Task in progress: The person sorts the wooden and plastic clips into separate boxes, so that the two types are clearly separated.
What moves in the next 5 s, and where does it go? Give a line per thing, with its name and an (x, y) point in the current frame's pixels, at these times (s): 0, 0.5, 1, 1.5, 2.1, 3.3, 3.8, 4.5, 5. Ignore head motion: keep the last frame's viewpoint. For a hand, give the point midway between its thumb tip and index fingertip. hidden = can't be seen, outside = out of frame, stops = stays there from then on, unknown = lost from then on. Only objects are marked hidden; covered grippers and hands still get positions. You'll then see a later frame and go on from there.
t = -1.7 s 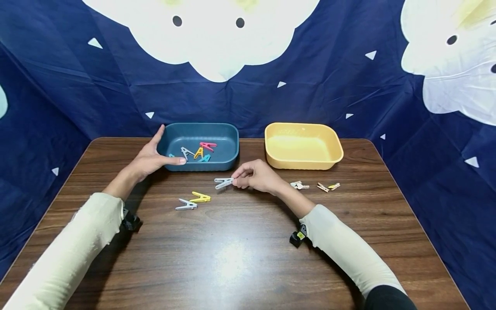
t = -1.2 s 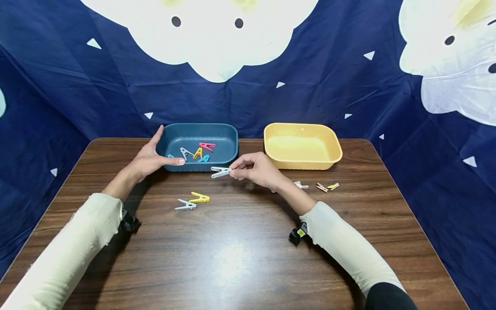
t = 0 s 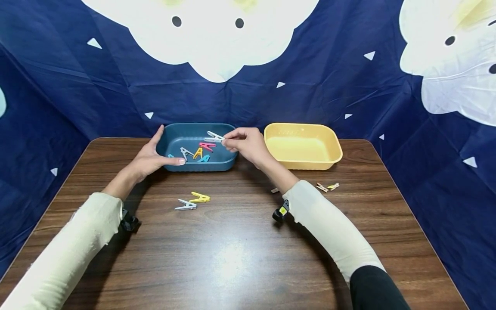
pale blue plastic clip: (215, 138) (214, 138) (219, 153) stops
yellow plastic clip: (201, 198) (201, 198) (201, 198) (201, 198) (201, 198) (201, 198) (200, 198) (199, 189) (196, 175)
right hand: (215, 141) (212, 138) (212, 141) (208, 148) (204, 163) (197, 200) (196, 202) (196, 194) (194, 180)

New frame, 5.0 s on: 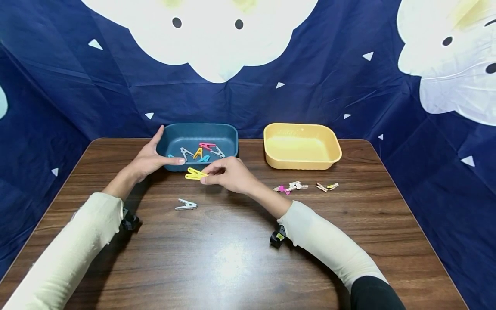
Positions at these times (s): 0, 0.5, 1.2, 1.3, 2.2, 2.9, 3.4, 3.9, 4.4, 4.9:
yellow plastic clip: (196, 175) (203, 155) (206, 142) (206, 139) (206, 151) stops
right hand: (194, 179) (200, 159) (203, 146) (203, 145) (199, 144) (192, 155) (191, 163) (189, 176) (184, 197) (183, 206)

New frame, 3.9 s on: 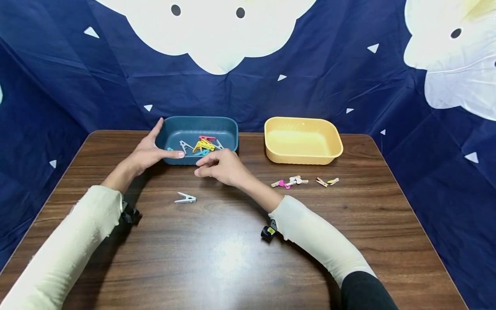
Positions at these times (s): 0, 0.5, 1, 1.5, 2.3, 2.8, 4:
pale blue plastic clip: (187, 198) (187, 198) (187, 198) (186, 198) (186, 199) (186, 193) (189, 137)
right hand: (188, 170) (184, 191) (182, 200) (183, 201) (184, 200) (185, 194) (187, 141)

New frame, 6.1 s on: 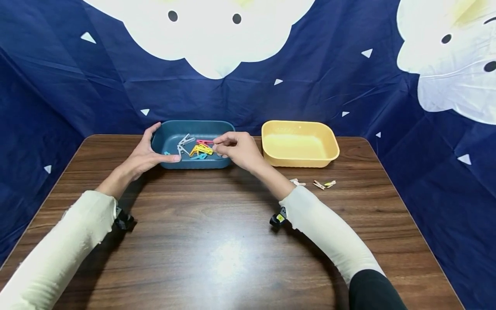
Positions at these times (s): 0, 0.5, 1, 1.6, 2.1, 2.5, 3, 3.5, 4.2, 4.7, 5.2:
left hand: (161, 139) (157, 138) (148, 142) (142, 161) (148, 182) (172, 197) (203, 200) (231, 190) (261, 191) (266, 191) (266, 191)
right hand: (206, 146) (233, 145) (262, 148) (289, 147) (312, 142) (322, 140) (323, 139) (320, 138) stops

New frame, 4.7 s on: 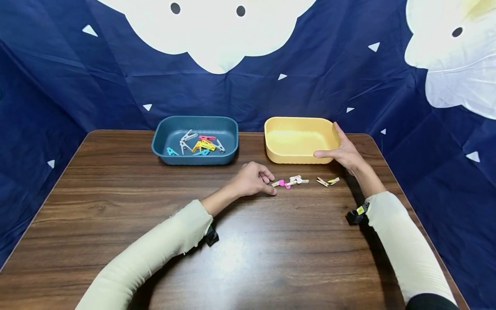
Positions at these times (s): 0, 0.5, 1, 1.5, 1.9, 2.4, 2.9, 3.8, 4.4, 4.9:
wooden clip with pink heart: (278, 183) (279, 184) (276, 180) (280, 172) (285, 161) (293, 148) (299, 141) (311, 128) (298, 152) (298, 152)
left hand: (269, 188) (269, 188) (266, 182) (270, 174) (274, 163) (282, 152) (289, 144) (304, 129) (304, 132) (303, 138)

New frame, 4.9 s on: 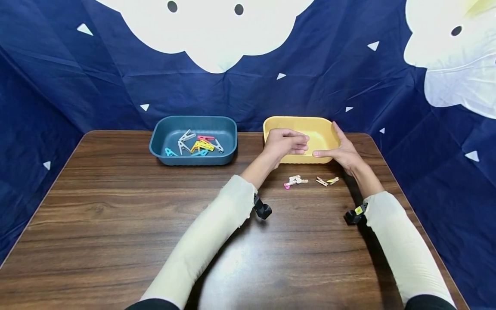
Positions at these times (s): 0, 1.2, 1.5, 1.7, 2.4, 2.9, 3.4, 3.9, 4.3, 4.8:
wooden clip with pink heart: (290, 184) (290, 184) (290, 184) (290, 184) (291, 184) (291, 184) (291, 182) (296, 176) (299, 163) (301, 153)
left hand: (302, 138) (296, 173) (288, 178) (285, 182) (282, 188) (282, 188) (281, 184) (286, 175) (288, 163) (290, 152)

